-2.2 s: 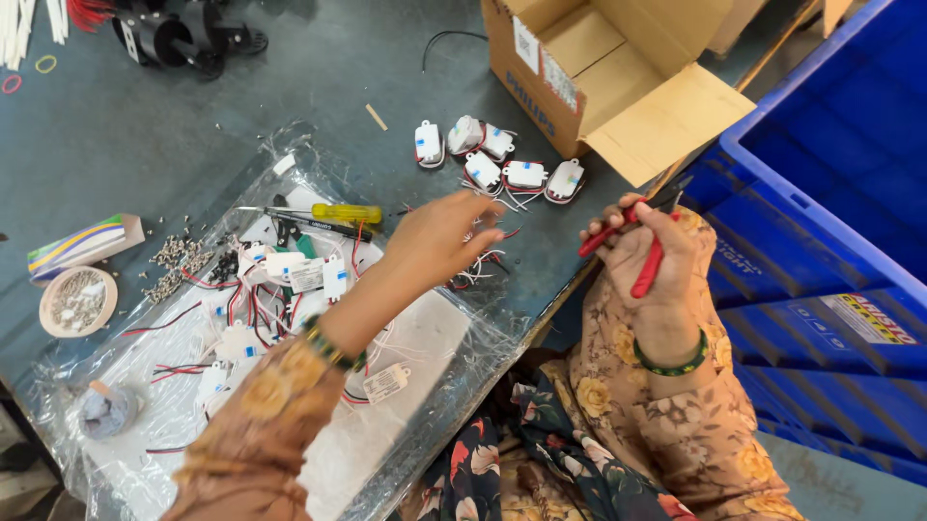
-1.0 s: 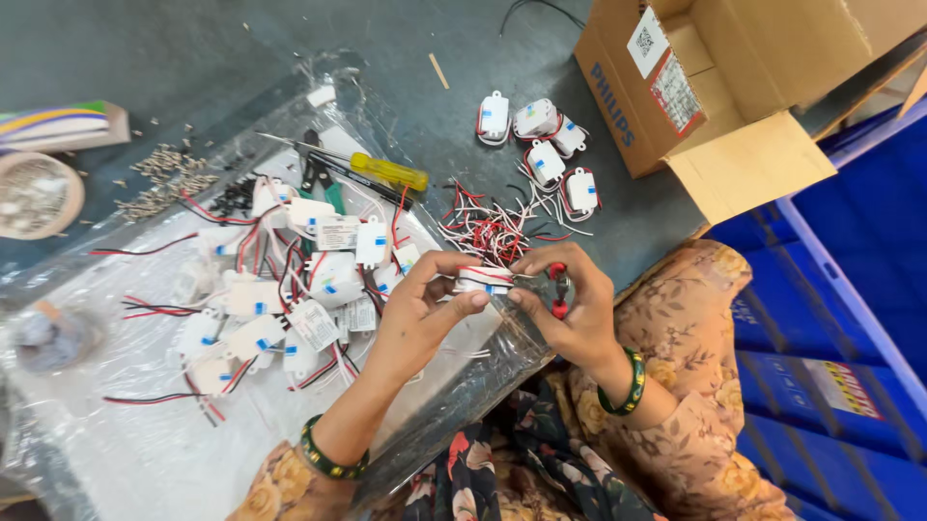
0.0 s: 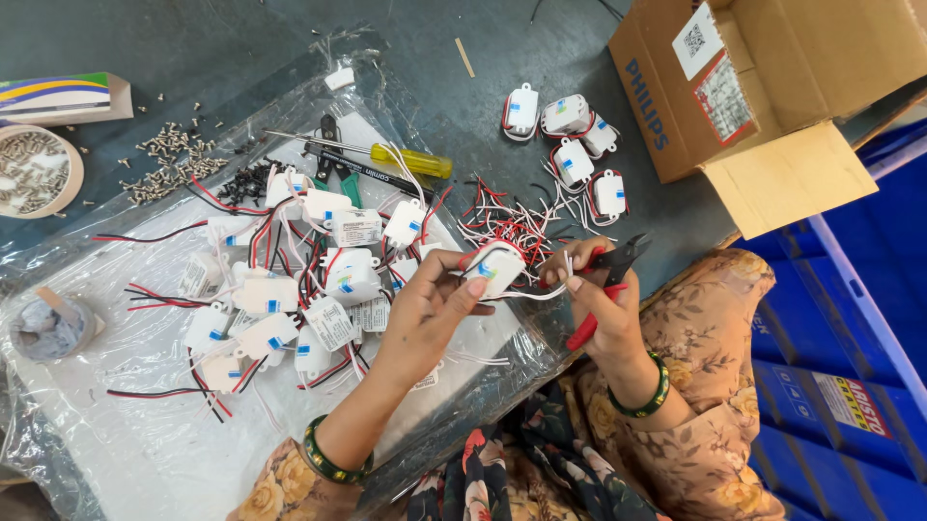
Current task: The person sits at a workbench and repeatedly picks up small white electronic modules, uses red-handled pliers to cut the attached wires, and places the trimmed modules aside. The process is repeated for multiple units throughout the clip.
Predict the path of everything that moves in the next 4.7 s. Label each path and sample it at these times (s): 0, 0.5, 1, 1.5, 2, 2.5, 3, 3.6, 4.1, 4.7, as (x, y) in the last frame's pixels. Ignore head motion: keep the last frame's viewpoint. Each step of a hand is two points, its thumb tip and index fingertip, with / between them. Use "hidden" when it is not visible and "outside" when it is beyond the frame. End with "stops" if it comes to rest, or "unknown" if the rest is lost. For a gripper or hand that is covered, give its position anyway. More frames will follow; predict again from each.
red-handled cutting pliers: (608, 278) (675, 268) (698, 220) (633, 222) (761, 185) (649, 245) (582, 258) (565, 275) (553, 284) (533, 306)
white wired module: (494, 269) (526, 250) (490, 250) (445, 239) (572, 241) (515, 339) (466, 381) (450, 389) (435, 363) (444, 370)
left hand: (477, 283)/(479, 269) (423, 252)/(438, 264) (464, 288)/(463, 264) (419, 249)/(425, 225) (462, 299)/(468, 300) (484, 313)/(483, 269) (492, 300)/(521, 294) (507, 316)/(515, 324) (484, 290)/(487, 289) (490, 296)/(491, 290)
right hand: (571, 284)/(579, 268) (638, 255)/(657, 245) (640, 233)/(657, 215) (594, 225)/(611, 206) (744, 161)/(770, 155) (597, 237)/(620, 234) (528, 258)/(554, 249) (510, 288)/(539, 271) (527, 299)/(521, 276) (522, 319)/(523, 287)

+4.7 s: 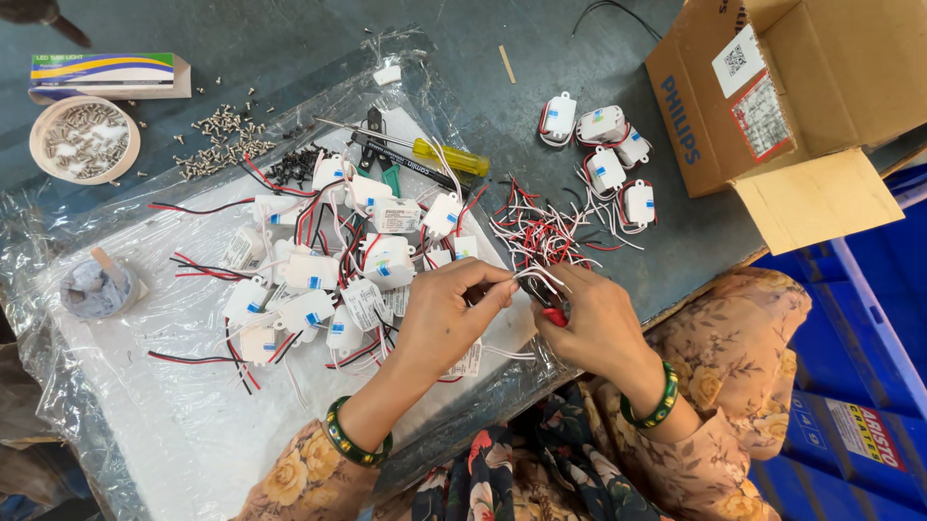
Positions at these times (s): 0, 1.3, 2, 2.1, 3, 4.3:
red-handled cutting pliers: (549, 301) (567, 302) (545, 285) (521, 298) (558, 268) (552, 264)
white wired module: (462, 356) (454, 247) (468, 273) (459, 279) (396, 221) (363, 303)
left hand: (510, 287)/(510, 282) (360, 193)/(370, 191) (379, 223)/(392, 226) (360, 219)/(375, 223) (491, 263)/(491, 226) (524, 239)/(526, 235)
right hand: (538, 312)/(540, 282) (537, 309)/(533, 297) (512, 294)/(506, 276) (492, 304)/(487, 288) (522, 265)/(520, 264) (537, 268)/(541, 241)

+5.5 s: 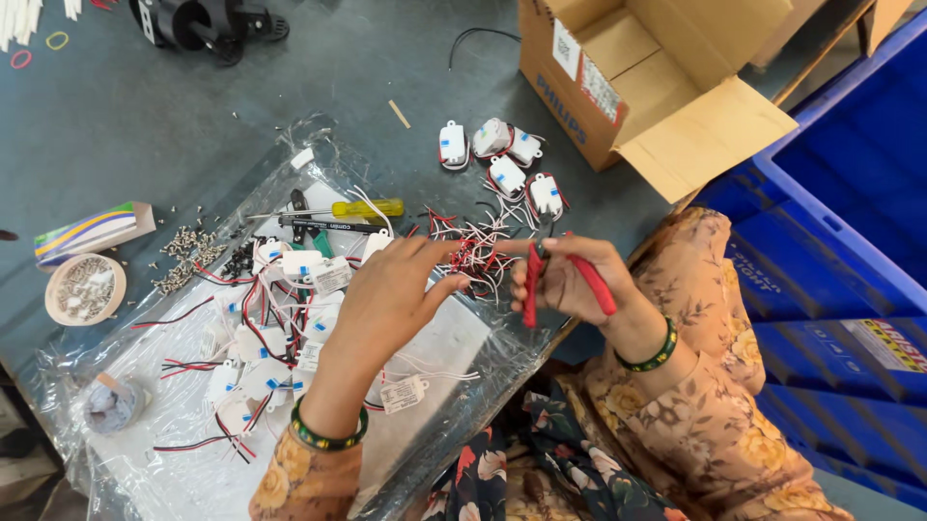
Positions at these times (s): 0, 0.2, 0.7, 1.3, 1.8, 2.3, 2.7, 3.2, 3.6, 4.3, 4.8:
red-handled cutting pliers: (550, 269) (641, 227) (646, 233) (539, 298) (555, 316) (587, 279) (658, 249) (664, 262) (524, 296) (556, 274) (543, 304)
white wired module: (545, 194) (545, 194) (558, 190) (474, 313) (452, 306) (462, 292) (525, 285) (511, 312) (427, 350) (469, 366) (461, 347)
left hand: (463, 284)/(452, 251) (487, 223)/(483, 199) (547, 195)/(566, 172) (485, 334)/(457, 293) (431, 315)/(454, 302) (424, 317)/(433, 314) (440, 314)/(466, 325) (411, 348)/(420, 350) (359, 363)/(341, 328) (500, 303)/(513, 315) (473, 283)/(488, 280)
right hand: (552, 243)/(498, 247) (647, 223)/(594, 187) (618, 225)/(617, 208) (502, 308)/(509, 287) (538, 333)/(531, 306) (565, 277)/(571, 261) (627, 236)/(653, 218) (622, 263)/(631, 253) (500, 308)/(501, 295) (517, 291)/(523, 274) (519, 309)/(513, 287)

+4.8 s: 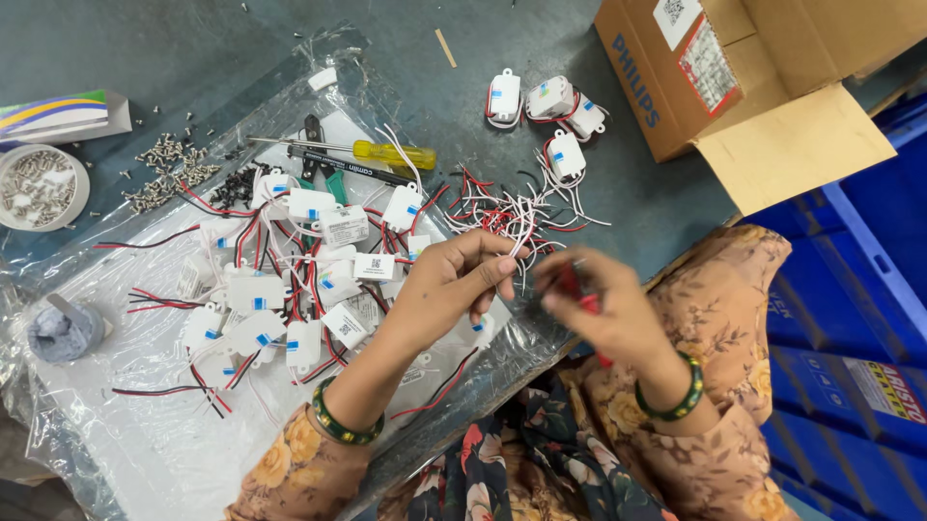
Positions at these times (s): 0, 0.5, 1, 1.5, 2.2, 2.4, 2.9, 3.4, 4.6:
red-handled cutting pliers: (577, 295) (553, 303) (541, 296) (540, 286) (544, 299) (536, 299) (552, 285) (586, 265) (531, 282)
white wired module: (479, 327) hidden hidden hidden (413, 243) (386, 266) (411, 291) (437, 317) hidden
left hand: (507, 260)/(521, 259) (511, 271)/(512, 267) (505, 267)/(504, 267) (489, 250)/(490, 251) (338, 171)/(359, 174) (320, 206)/(299, 174) (484, 289)/(487, 275) (474, 240)/(482, 244) (497, 258)/(498, 270)
right hand: (548, 295)/(546, 270) (530, 317)/(517, 298) (515, 309)/(517, 301) (508, 296)/(515, 294) (528, 328)/(509, 311) (515, 326)/(501, 313) (529, 312)/(517, 299) (559, 272)/(548, 248) (506, 288)/(511, 276)

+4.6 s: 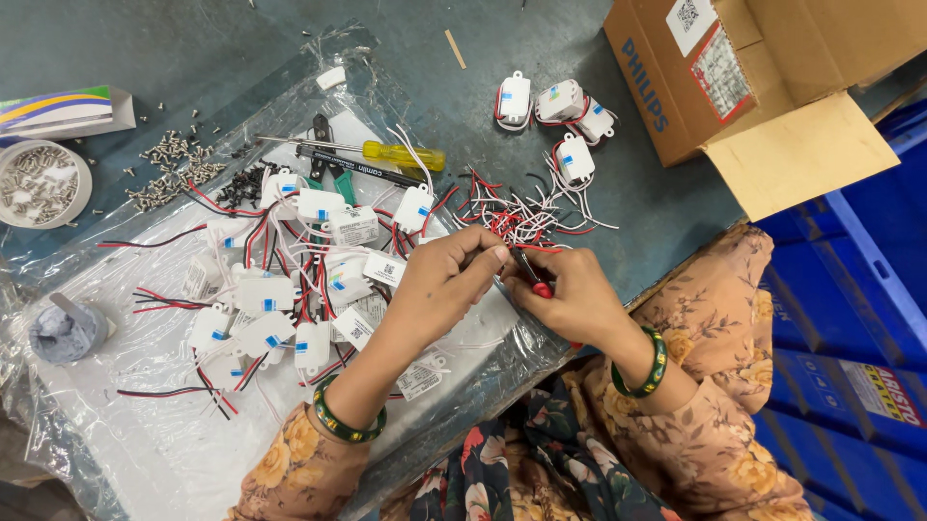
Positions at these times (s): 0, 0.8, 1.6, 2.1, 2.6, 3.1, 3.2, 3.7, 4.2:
red-handled cutting pliers: (536, 279) (584, 275) (638, 278) (599, 273) (686, 260) (660, 244) (629, 245) (631, 230) (648, 239)
white wired module: hidden (451, 283) (419, 227) (394, 183) stops
white wired module: (574, 158) (574, 158) (574, 158) (574, 158) (556, 193) (534, 236) (520, 241) (519, 267) (548, 278)
left hand: (504, 254)/(504, 266) (455, 205)/(471, 214) (272, 200)/(301, 199) (367, 185)/(334, 133) (597, 165)/(618, 156) (550, 244)/(535, 201) (535, 264)/(511, 223) (528, 278)/(523, 248) (535, 292)/(529, 273)
right hand: (510, 285)/(515, 272) (550, 282)/(534, 250) (611, 279)/(595, 257) (574, 287)/(576, 274) (634, 248)/(633, 252) (610, 244)/(609, 229) (576, 258)/(579, 239) (574, 249)/(578, 234) (597, 245)/(602, 234)

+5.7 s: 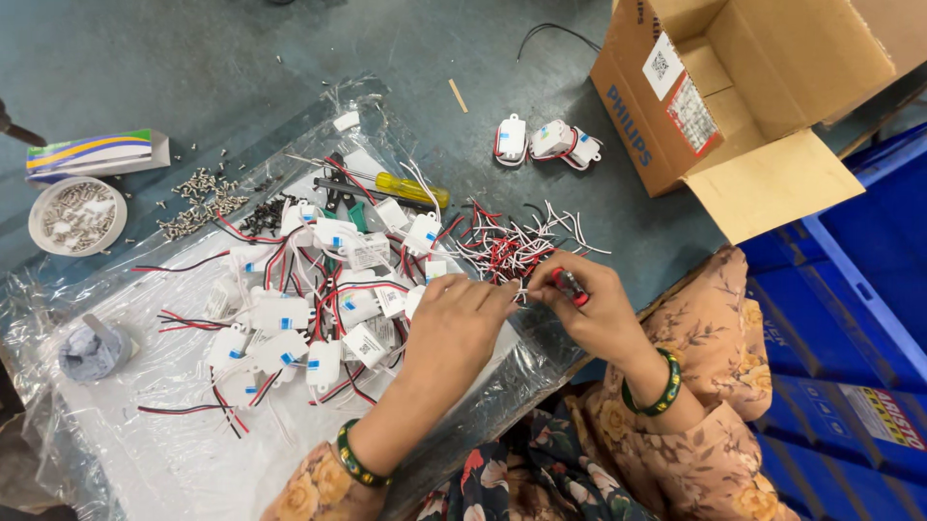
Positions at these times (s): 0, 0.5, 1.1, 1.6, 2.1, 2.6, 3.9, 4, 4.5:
red-handled cutting pliers: (569, 287) (552, 292) (524, 297) (524, 297) (522, 296) (532, 291) (539, 287) (540, 283) (541, 292)
left hand: (515, 312)/(515, 287) (478, 272)/(486, 271) (487, 284)/(491, 278) (489, 287)/(493, 283) (491, 288)/(493, 283) (482, 273)/(484, 268) (277, 208)/(281, 197) (314, 219)/(288, 205) (499, 295)/(496, 288)
right hand: (542, 293)/(536, 286) (523, 294)/(529, 276) (505, 303)/(512, 276) (506, 300)/(518, 279) (503, 302)/(518, 280) (506, 302)/(524, 296) (505, 292)/(507, 300) (507, 287)/(507, 295) (513, 288)/(516, 283)

